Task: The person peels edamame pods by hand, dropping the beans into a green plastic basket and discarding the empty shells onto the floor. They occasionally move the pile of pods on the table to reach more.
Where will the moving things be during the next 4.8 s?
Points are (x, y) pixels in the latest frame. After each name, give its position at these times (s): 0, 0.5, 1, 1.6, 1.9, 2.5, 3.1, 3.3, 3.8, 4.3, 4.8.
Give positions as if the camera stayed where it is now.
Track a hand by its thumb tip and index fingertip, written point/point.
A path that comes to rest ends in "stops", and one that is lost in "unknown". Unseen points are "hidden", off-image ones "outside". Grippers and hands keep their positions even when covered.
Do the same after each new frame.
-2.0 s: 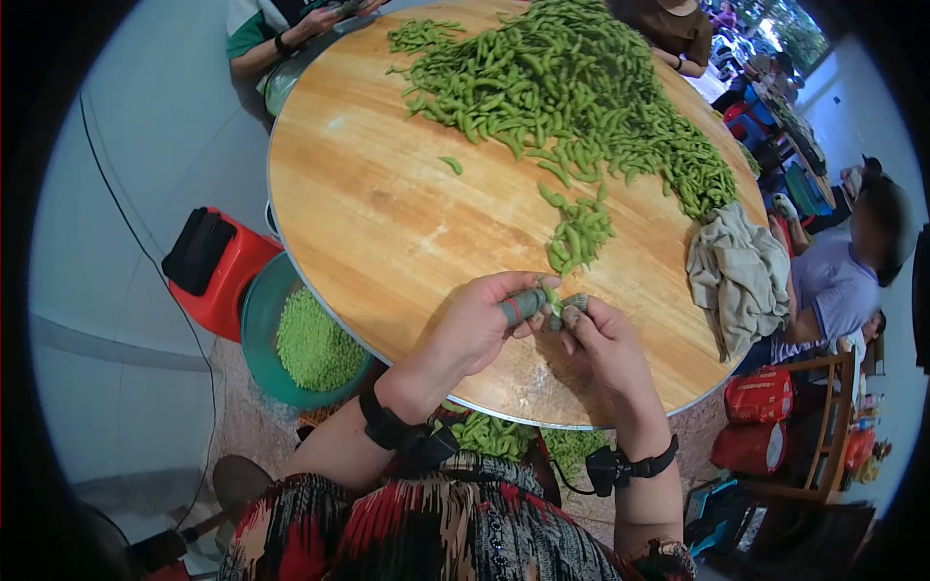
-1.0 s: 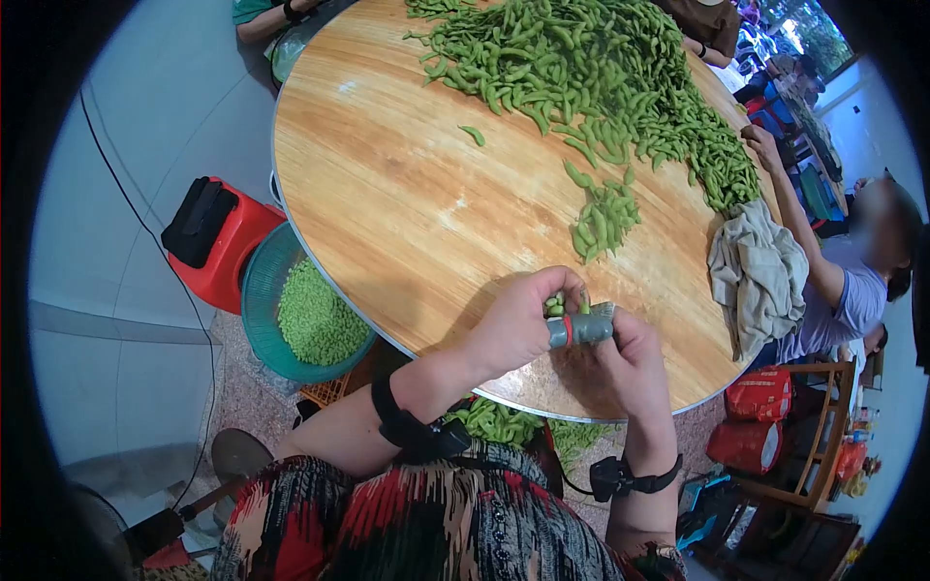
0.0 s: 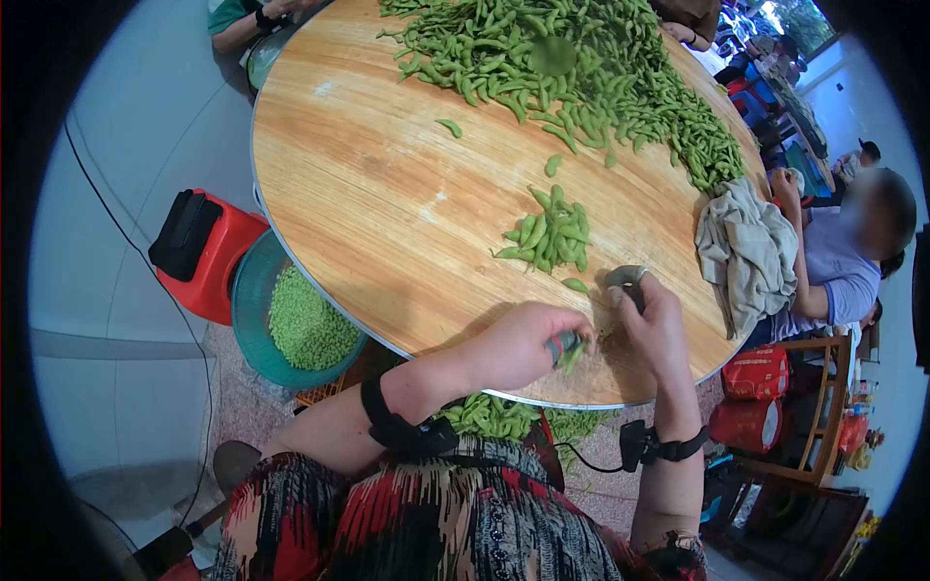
green edamame pod: (571, 353) (580, 306) (576, 315) (583, 330) (575, 307) hidden hidden hidden hidden hidden hidden
green edamame pod: hidden hidden hidden hidden hidden (606, 260) (597, 313) (592, 311) (589, 322) (583, 311) hidden
handful of shelled edamame beans: hidden hidden hidden hidden (536, 298) (545, 317) (546, 310) (546, 307) (547, 301) (553, 310) hidden
left hand: (574, 347)/(591, 343) (560, 308)/(575, 289) (559, 304)/(553, 294) (571, 328)/(559, 319) (566, 313)/(564, 302) (577, 337)/(586, 323) (586, 309)/(590, 300) (576, 299)/(580, 290) (580, 310)/(581, 303) (588, 325)/(585, 314) (523, 306)/(544, 296)
right hand: (615, 293)/(615, 283) (591, 307)/(583, 314) (593, 317)/(580, 349) (587, 330)/(575, 343) (584, 317)/(573, 324) (609, 284)/(615, 285) (597, 326)/(604, 318) (625, 319)/(602, 327) (601, 319)/(592, 336) (599, 324)/(590, 327) (596, 323)/(594, 293)

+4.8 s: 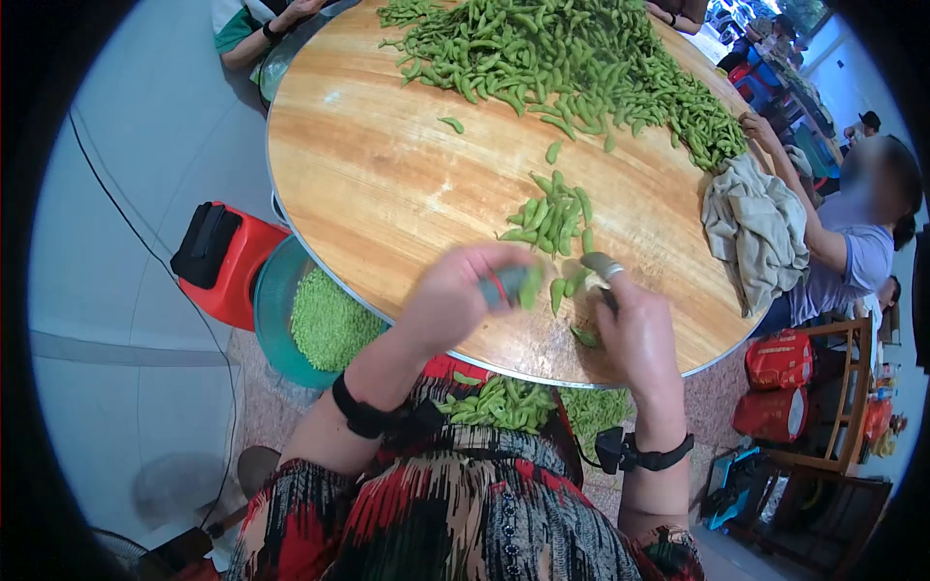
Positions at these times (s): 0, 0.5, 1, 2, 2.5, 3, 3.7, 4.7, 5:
green edamame pod: (529, 286) (598, 295) (586, 283) (565, 260) (560, 258) (619, 311) hidden hidden hidden
handful of shelled edamame beans: hidden hidden hidden (545, 264) hidden hidden (547, 298) (543, 280) (542, 275)
left hand: (524, 279)/(544, 268) (589, 313)/(608, 280) (579, 266)/(570, 268) (587, 270)/(580, 260) (544, 259)/(555, 234) (538, 279)/(550, 260) (574, 303)/(593, 273) (572, 283)/(571, 281) (567, 286)/(568, 278)
right hand: (601, 298)/(597, 268) (610, 287)/(595, 298) (611, 289)/(598, 318) (583, 284)/(578, 296) (559, 270)/(572, 273) (641, 274)/(628, 281) (602, 278)/(584, 277) (593, 300)/(583, 316) (590, 293)/(580, 302)

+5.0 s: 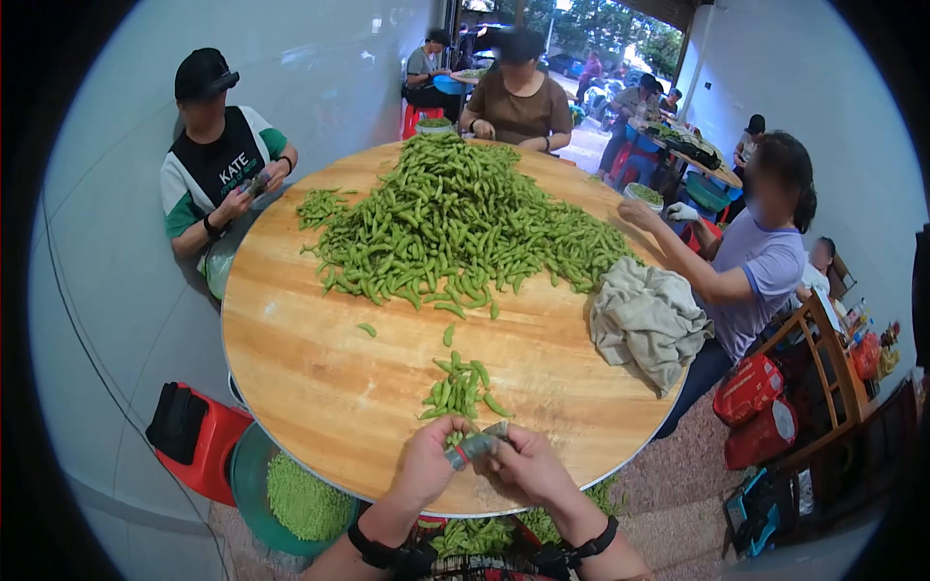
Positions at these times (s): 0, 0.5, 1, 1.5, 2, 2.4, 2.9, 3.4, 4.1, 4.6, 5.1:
green edamame pod: (496, 405) (492, 396) (479, 424) (483, 449) (477, 448) (472, 416) (477, 423) (479, 430) (530, 492) hidden hidden
handful of shelled edamame beans: (453, 439) (450, 438) (447, 438) (442, 440) (444, 433) (447, 428) (459, 438) (456, 440) (412, 487) (376, 509) (345, 526)
left hand: (475, 441)/(474, 435) (495, 475)/(508, 457) (473, 437)/(474, 429) (468, 438)/(470, 437) (471, 440)/(475, 435) (468, 431)/(466, 413) (472, 440)/(468, 408) (474, 440)/(466, 397) (439, 493)/(448, 491) (423, 557)/(428, 552) (348, 527)/(355, 527)
right hand: (490, 443)/(485, 451) (502, 408)/(511, 402) (500, 430)/(497, 444) (493, 450)/(487, 465) (481, 448)/(473, 453) (481, 429)/(476, 437) (479, 429)/(484, 425) (483, 417)/(481, 412) (511, 465)/(506, 445) (508, 517)/(504, 502) (490, 477)/(484, 474)

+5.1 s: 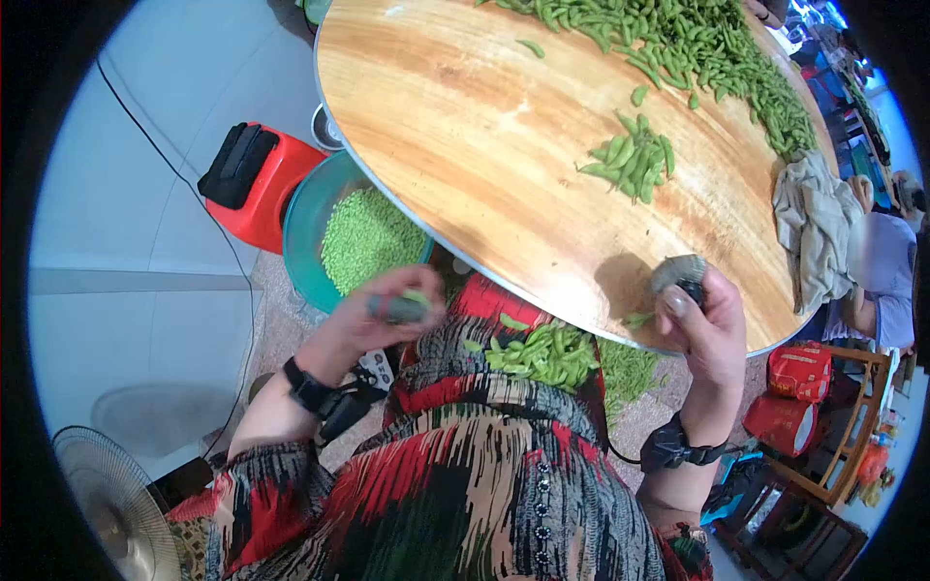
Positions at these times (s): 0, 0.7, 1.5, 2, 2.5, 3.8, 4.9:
green edamame pod: hidden (674, 203) (676, 202) (674, 200) (693, 218) (690, 243) (685, 220)
left hand: (418, 301)/(427, 302) (604, 233)/(613, 209) (690, 221)/(685, 221) (698, 232)/(689, 219) (693, 239)/(700, 217) (679, 252)/(704, 218) (680, 229)/(681, 219)
right hand: (665, 296)/(652, 287) (676, 216)/(678, 220) (700, 239)/(682, 242) (682, 242)/(672, 240) (703, 247)/(690, 246) (704, 237)/(705, 222) (688, 243)/(696, 238)

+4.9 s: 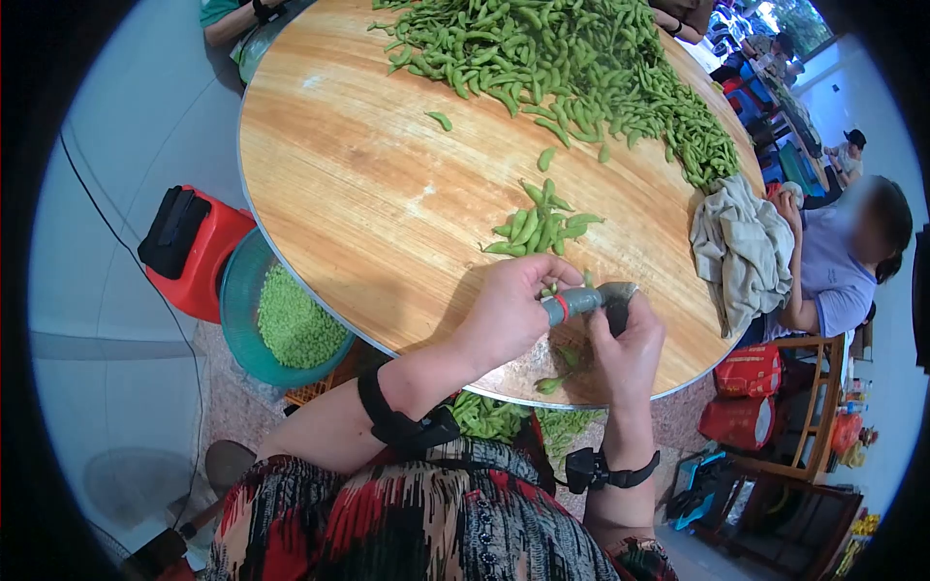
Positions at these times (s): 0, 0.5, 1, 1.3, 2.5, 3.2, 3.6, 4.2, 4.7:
green edamame pod: hidden hidden hidden (579, 249) (570, 292) (586, 301) (584, 300) hidden hidden
green edamame pod: (584, 221) (584, 221) (584, 221) (584, 221) (584, 221) (584, 221) (584, 221) (584, 221) (584, 240)
left hand: (582, 300)/(584, 289) (566, 289)/(575, 277) (537, 244)/(548, 223) (557, 269)/(563, 242) (577, 304)/(583, 298) (573, 323)/(591, 297) (577, 314)/(608, 272) (550, 266)/(563, 246) (573, 284)/(592, 252)
right hand: (594, 307)/(602, 301) (574, 302)/(585, 299) (584, 300)/(581, 288) (586, 269)/(599, 271) (581, 316)/(571, 326) (609, 314)/(597, 323) (601, 298)/(597, 280) (587, 357)/(587, 348) (602, 254)/(612, 248)

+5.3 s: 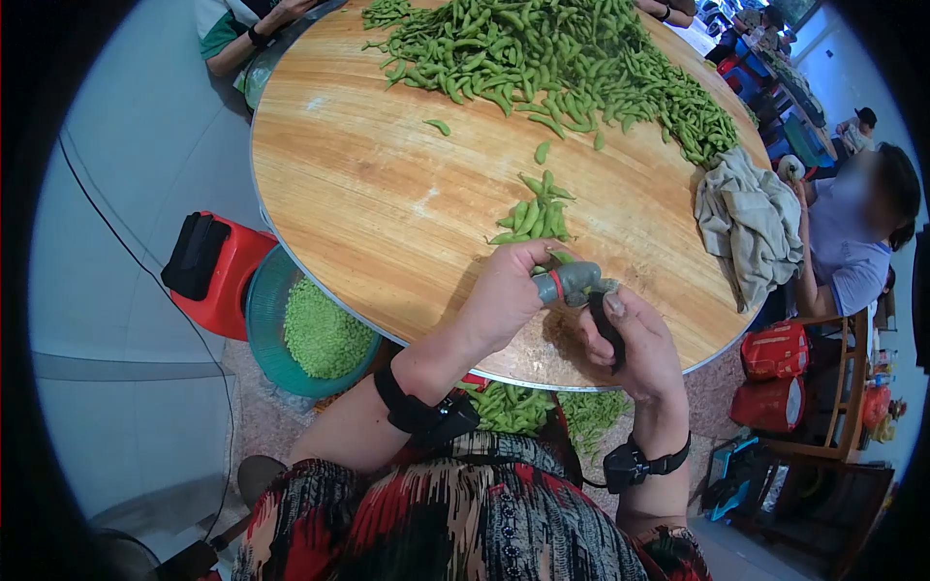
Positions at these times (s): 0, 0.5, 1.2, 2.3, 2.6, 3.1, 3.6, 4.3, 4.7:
green edamame pod: (567, 261) (579, 299) (605, 278) hidden hidden hidden hidden hidden hidden
green edamame pod: hidden hidden hidden (560, 227) (592, 243) (577, 280) (581, 285) hidden hidden
green edamame pod: hidden hidden hidden hidden hidden hidden hidden (570, 213) (602, 274)
left hand: (583, 277)/(585, 273) (581, 272)/(590, 291) (601, 299)/(608, 268) (529, 221)/(536, 215) (567, 251)/(570, 235) (575, 265)/(574, 271) (580, 275)/(577, 273) (589, 296)/(607, 278) (577, 289)/(597, 262)
right hand: (612, 296)/(593, 324) (599, 300)/(581, 306) (613, 273)/(613, 256) (571, 240)/(581, 223) (599, 251)/(597, 252) (604, 285)/(581, 307) (592, 289)/(575, 288) (589, 219)/(593, 212) (611, 274)/(607, 292)

